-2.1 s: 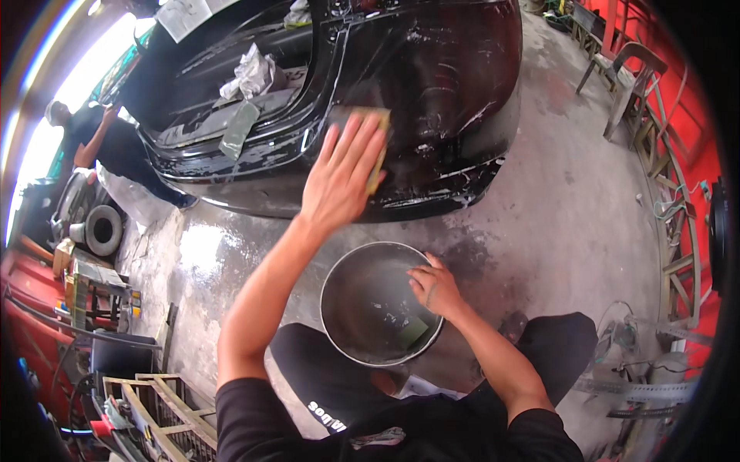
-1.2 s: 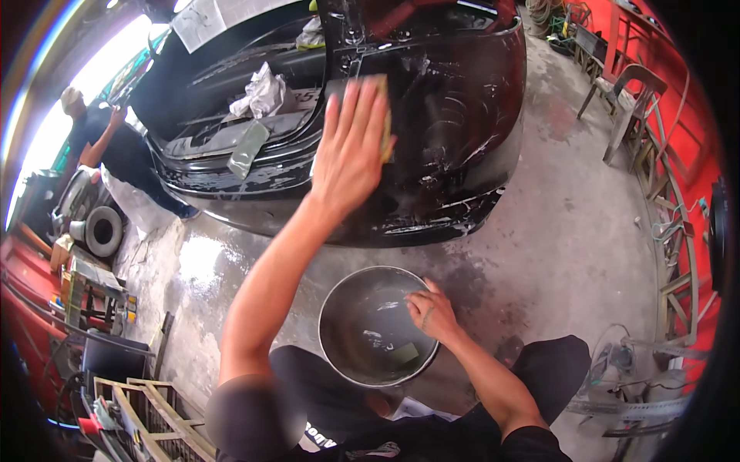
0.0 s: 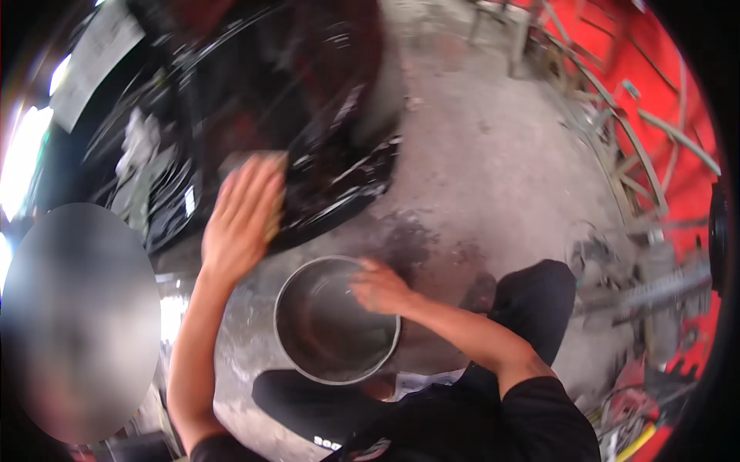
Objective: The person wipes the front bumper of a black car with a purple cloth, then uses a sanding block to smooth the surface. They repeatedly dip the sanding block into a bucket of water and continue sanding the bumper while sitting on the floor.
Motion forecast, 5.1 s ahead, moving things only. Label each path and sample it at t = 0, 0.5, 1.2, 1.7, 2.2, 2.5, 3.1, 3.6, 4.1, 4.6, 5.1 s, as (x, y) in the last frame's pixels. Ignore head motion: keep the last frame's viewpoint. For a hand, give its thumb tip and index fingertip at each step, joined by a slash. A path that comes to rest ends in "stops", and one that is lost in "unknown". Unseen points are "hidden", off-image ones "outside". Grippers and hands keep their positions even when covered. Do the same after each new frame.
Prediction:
yellow sanding block wrapped in grey sandpaper: (254, 194) (275, 183) (331, 124) (365, 86) (333, 93) (239, 190) (235, 139) (236, 161) (242, 101) (290, 42) (340, 25)
left hand: (284, 205)/(295, 158) (293, 197)/(307, 154) (340, 156)/(348, 113) (374, 113)/(389, 79) (342, 125)/(348, 83) (265, 201)/(257, 160) (263, 150)/(248, 105) (270, 159)/(260, 110) (265, 115)/(267, 66) (295, 64)/(308, 21) (340, 47)/(353, 10)
right hand: (365, 292)/(361, 286) (357, 289)/(358, 285) (356, 294)/(355, 288) (351, 293)/(355, 288) (356, 291)/(354, 283) (355, 287)/(357, 285) (360, 285)/(357, 280) (357, 286)/(355, 281) (351, 290)/(354, 285) stops

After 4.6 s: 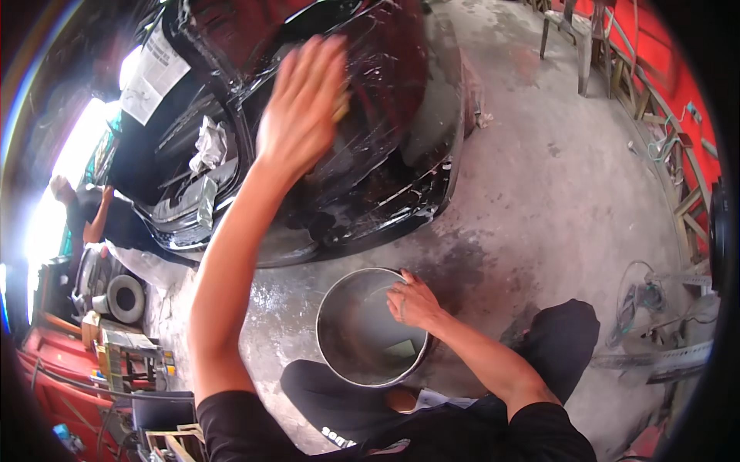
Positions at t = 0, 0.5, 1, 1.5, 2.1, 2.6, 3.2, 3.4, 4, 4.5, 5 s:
yellow sanding block wrapped in grey sandpaper: (320, 81) (367, 59) (389, 73) (392, 118) (364, 156) (353, 140) (326, 91) (279, 202) (279, 144) (311, 203) (279, 235)
left hand: (328, 101)/(334, 59) (370, 81)/(378, 42) (401, 97)/(406, 64) (401, 148)/(411, 113) (394, 163)/(396, 130) (373, 145)/(384, 110) (340, 119)/(335, 78) (307, 196)/(290, 159) (307, 163)/(285, 125) (331, 216)/(325, 176) (303, 243)/(296, 208)
right hand: (389, 305)/(394, 301) (389, 305)/(393, 304) (387, 306)/(391, 303) (389, 300)/(394, 299) (390, 299)/(396, 300) (385, 300)/(387, 299) (396, 296)/(394, 290) (394, 294)/(392, 288) (395, 294)/(398, 295) (400, 290)/(400, 286) (400, 293)/(398, 287)

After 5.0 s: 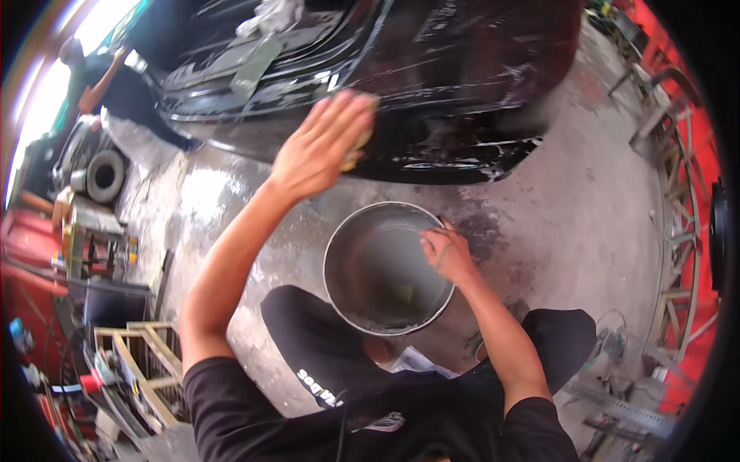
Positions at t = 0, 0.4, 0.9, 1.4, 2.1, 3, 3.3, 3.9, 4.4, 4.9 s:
yellow sanding block wrapped in grey sandpaper: (346, 131) (399, 115) (376, 107) (426, 45) outside (552, 9) (504, 58) (552, 40) (544, 46) (497, 159)
left hand: (367, 149)/(383, 108) (411, 136)/(429, 95) (405, 125)/(423, 82) (451, 56)/(474, 22) (528, 15)/outside (551, 29)/(567, 9) (515, 77)/(537, 57) (547, 64)/(563, 48) (544, 68)/(559, 53) (509, 134)/(507, 138)
right hand: (427, 241)/(425, 235) (427, 240)/(425, 236) (418, 240)/(419, 240) (412, 238)/(418, 242) (409, 242)/(414, 244) (407, 242)/(407, 244) (409, 241)/(409, 243) (407, 241)/(405, 242) (409, 243)/(408, 244) (507, 194)/(498, 152)

